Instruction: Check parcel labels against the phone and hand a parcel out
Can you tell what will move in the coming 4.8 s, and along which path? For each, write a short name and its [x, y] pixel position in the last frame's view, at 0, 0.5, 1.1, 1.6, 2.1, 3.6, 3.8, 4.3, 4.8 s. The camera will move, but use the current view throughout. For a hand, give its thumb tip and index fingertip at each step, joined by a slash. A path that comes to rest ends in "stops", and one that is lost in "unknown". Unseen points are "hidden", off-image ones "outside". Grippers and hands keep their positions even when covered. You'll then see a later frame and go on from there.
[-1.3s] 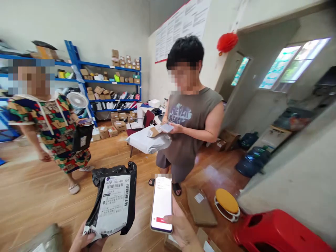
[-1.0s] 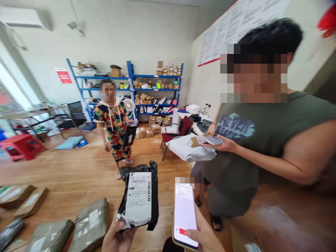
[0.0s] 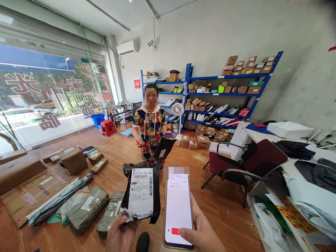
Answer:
black plastic parcel with white label: [141, 193] [134, 152] [133, 142] [134, 142] [134, 139] [149, 132] stops
smartphone: [178, 209] [148, 154] [145, 148] [152, 156] [150, 154] [150, 150] stops
left hand: [127, 213]/[123, 197] [123, 161]/[124, 155] [125, 149]/[126, 146] [127, 148]/[127, 146] [128, 146]/[128, 143] [144, 154]/[150, 148] [146, 150]/[150, 148] [144, 153]/[149, 148] [141, 156]/[146, 150]
right hand: [182, 231]/[182, 188] [144, 158]/[153, 148] [148, 140]/[150, 144] [158, 146]/[152, 150] [153, 144]/[152, 149] [154, 144]/[152, 147] [153, 144]/[152, 146] [146, 148]/[151, 146] [150, 142]/[150, 147]

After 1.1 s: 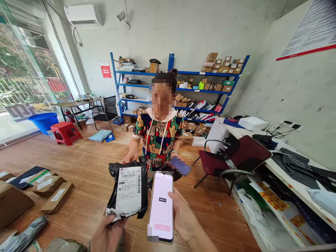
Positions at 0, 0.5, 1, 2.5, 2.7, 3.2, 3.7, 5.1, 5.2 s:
black plastic parcel with white label: [129, 190] [130, 189] [128, 180] [155, 160] [155, 160] [155, 160] [155, 160] hidden hidden
smartphone: [162, 206] [165, 203] [163, 201] [162, 195] [162, 195] [161, 196] [159, 197] [149, 198] [149, 198]
left hand: [112, 211]/[111, 194] [118, 208]/[114, 194] [117, 200]/[115, 185] [157, 213]/[156, 184] [159, 200]/[157, 184] [157, 209]/[156, 186] [152, 219]/[150, 188] [145, 206]/[146, 187] [144, 206]/[146, 187]
right hand: [168, 192]/[162, 186] [168, 177]/[162, 189] [164, 182]/[161, 186] [171, 185]/[161, 183] [170, 188]/[162, 183] [161, 201]/[161, 186] [164, 185]/[160, 187] [153, 195]/[150, 190] [154, 195]/[150, 189]

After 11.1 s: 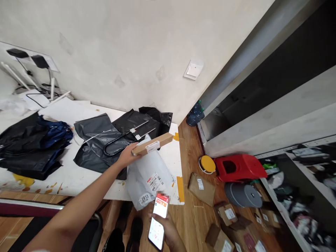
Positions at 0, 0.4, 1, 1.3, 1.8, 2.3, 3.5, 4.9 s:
smartphone: [159, 221] [172, 221] [173, 217] [177, 226] [164, 227] [158, 215] [168, 235] [149, 226]
long narrow cardboard box: [152, 145] [137, 153] [126, 173] [121, 177] [113, 183] [102, 188] [124, 176] [144, 172]
left hand: [141, 156]/[140, 147] [131, 168]/[127, 160] [123, 194]/[120, 188] [119, 200]/[117, 192] [111, 208]/[108, 200] [102, 216]/[99, 205] [99, 197]/[107, 190] [126, 180]/[133, 165]
right hand: [152, 213]/[153, 206] [180, 208]/[168, 207] [181, 211]/[176, 202] [183, 217]/[177, 211] [175, 211]/[161, 207] [168, 200]/[155, 195] [186, 223]/[170, 215] [165, 213]/[151, 203]

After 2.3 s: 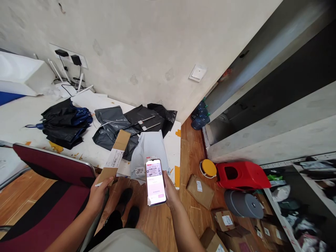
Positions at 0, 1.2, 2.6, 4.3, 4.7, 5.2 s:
smartphone: [155, 182] [162, 194] [148, 184] hidden [162, 198] [163, 197]
long narrow cardboard box: [114, 158] [132, 150] [147, 154] [145, 166] [134, 163] [134, 164]
left hand: [113, 177]/[110, 172] [113, 159]/[118, 158] [132, 158]/[139, 148] [129, 171]/[136, 159] [123, 173]/[127, 162] [121, 173]/[128, 164]
right hand: [164, 170]/[154, 170] [177, 185]/[165, 183] [161, 176]/[151, 173] unknown

